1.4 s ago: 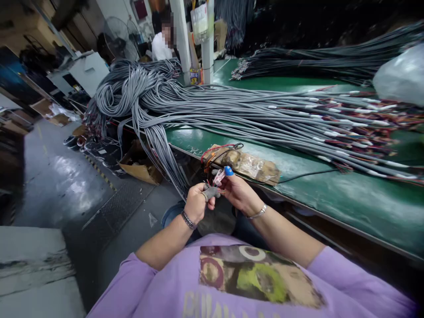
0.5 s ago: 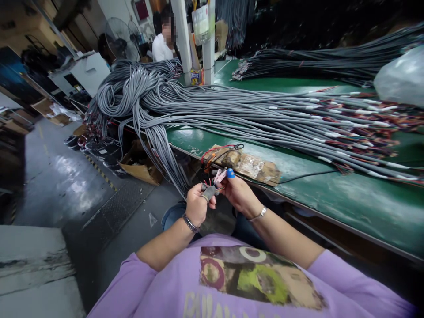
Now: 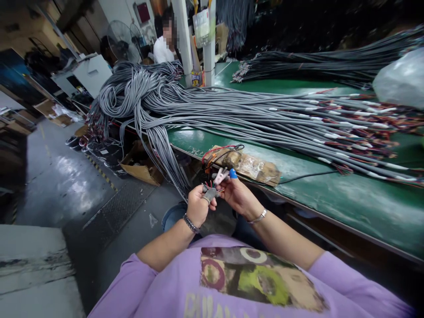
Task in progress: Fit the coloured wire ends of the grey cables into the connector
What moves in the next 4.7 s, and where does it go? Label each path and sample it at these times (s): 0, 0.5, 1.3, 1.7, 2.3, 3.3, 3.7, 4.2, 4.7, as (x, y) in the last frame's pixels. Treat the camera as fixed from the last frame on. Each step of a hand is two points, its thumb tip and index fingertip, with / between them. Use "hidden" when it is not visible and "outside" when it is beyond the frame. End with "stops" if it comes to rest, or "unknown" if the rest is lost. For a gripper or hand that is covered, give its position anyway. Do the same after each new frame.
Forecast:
grey cable with coloured wire ends: (208, 192) (212, 204) (211, 202) (208, 197) (206, 197) (205, 193) (208, 190) stops
left hand: (215, 189)/(212, 195) (227, 207)/(222, 210) (223, 200)/(219, 204) (216, 194)/(216, 198) (211, 193)/(212, 198) (212, 190)/(214, 196) (217, 187)/(218, 193) stops
right hand: (229, 169)/(219, 179) (213, 198)/(218, 201) (216, 194)/(219, 196) (217, 190)/(220, 195) (216, 194)/(219, 197) (228, 172)/(222, 182) (223, 173)/(219, 182) (228, 169)/(217, 179) (229, 167)/(219, 178)

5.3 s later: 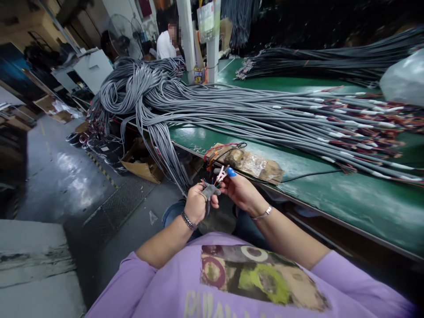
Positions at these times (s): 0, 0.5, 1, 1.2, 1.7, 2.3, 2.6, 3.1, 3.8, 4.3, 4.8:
grey cable with coloured wire ends: (208, 190) (208, 188) (209, 190) (206, 189) (207, 187) (207, 191) (207, 192) (209, 191) (212, 186) (212, 187) (193, 196)
left hand: (215, 185)/(215, 191) (217, 183)/(216, 189) (216, 186)/(216, 192) (212, 185)/(212, 189) (214, 181)/(214, 187) (213, 186)/(212, 192) (212, 188)/(211, 191) (214, 196)/(212, 192) (219, 192)/(216, 187) (218, 192)/(214, 188) (207, 198)/(203, 197)
right hand: (227, 169)/(220, 176) (230, 166)/(219, 175) (236, 164)/(221, 175) (226, 171)/(222, 176) (225, 169)/(224, 174) (220, 183)/(220, 187) (216, 186)/(219, 190) (222, 178)/(221, 184) (229, 165)/(218, 174) (233, 167)/(219, 177) (262, 161)/(251, 169)

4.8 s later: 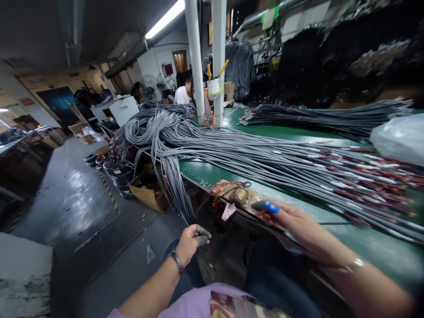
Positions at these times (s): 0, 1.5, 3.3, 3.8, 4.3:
bunch of grey cables: hidden (212, 162) (233, 227) (228, 269) (194, 248)
left hand: (211, 236)/(208, 234) (217, 171)/(214, 161) (239, 241)/(240, 226) (248, 292)/(253, 263) (207, 255)/(205, 249)

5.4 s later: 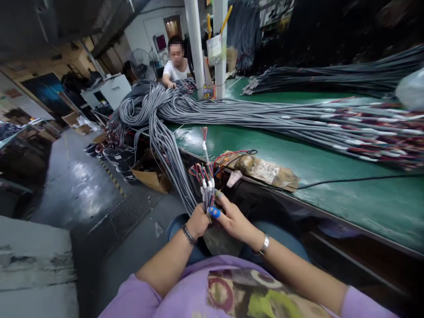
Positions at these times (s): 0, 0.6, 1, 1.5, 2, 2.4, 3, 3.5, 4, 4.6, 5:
bunch of grey cables: (207, 208) (207, 210) (204, 212) (168, 204) (200, 216) (214, 211) (206, 202) (215, 205) (207, 202) (206, 201) (206, 194)
left hand: (222, 214)/(221, 212) (224, 221)/(223, 210) (214, 214)/(215, 210) (177, 198)/(175, 201) (214, 214)/(219, 214) (233, 217)/(229, 213) (223, 203)/(221, 206) (234, 213)/(229, 214) (224, 202)/(222, 211) (223, 199)/(220, 206) (223, 197)/(217, 201)
right hand: (210, 208)/(206, 194) (212, 211)/(216, 213) (216, 212)/(217, 217) (254, 219)/(257, 221) (238, 219)/(237, 220) (233, 209)/(235, 212) (230, 205)/(232, 210) (221, 201)/(225, 206) (235, 193)/(231, 200) (227, 202)/(228, 205) (246, 186)/(239, 195)

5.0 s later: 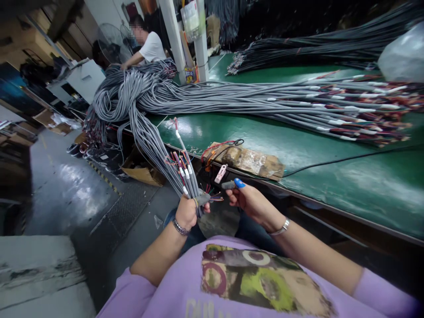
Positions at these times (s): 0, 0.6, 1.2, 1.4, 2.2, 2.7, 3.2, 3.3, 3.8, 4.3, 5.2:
bunch of grey cables: (194, 193) (203, 182) (205, 184) (205, 187) (207, 183) (202, 188) (200, 189) (201, 187) (204, 187) (199, 190) (200, 189)
left hand: (211, 195)/(206, 199) (215, 191)/(212, 190) (218, 192)/(215, 192) (219, 195)/(214, 195) (219, 190)/(219, 186) (219, 195)/(214, 197) (217, 191)/(212, 196) (217, 189)/(213, 194) (220, 189)/(217, 194) (216, 192)/(213, 198) (217, 191)/(215, 196)
right hand: (233, 181)/(227, 189) (229, 167)/(220, 177) (230, 165)/(220, 176) (229, 165)/(221, 176) (226, 166)/(219, 174) (231, 166)/(220, 176) (226, 169)/(220, 176) (227, 167)/(221, 174) (228, 166)/(220, 173) (227, 169)/(221, 173) (231, 165)/(220, 174)

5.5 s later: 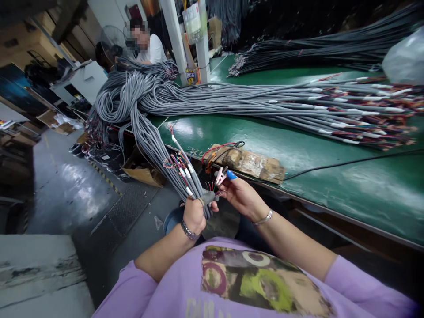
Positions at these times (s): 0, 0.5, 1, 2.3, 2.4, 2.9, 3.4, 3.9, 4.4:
bunch of grey cables: (198, 193) (201, 189) (197, 194) (196, 195) (197, 196) (204, 201) (199, 201) stops
left hand: (214, 193)/(212, 198) (216, 189)/(215, 192) (214, 192)/(213, 200) (212, 190)/(211, 198) (212, 191)/(210, 199) (221, 204)/(218, 209) (215, 200)/(213, 205) stops
right hand: (228, 172)/(222, 178) (229, 167)/(220, 174) (235, 167)/(220, 177) (233, 170)/(221, 179) (231, 170)/(219, 181) (214, 200)/(218, 202) (216, 198)/(220, 202) (210, 198)/(216, 201) (215, 199)/(216, 202)

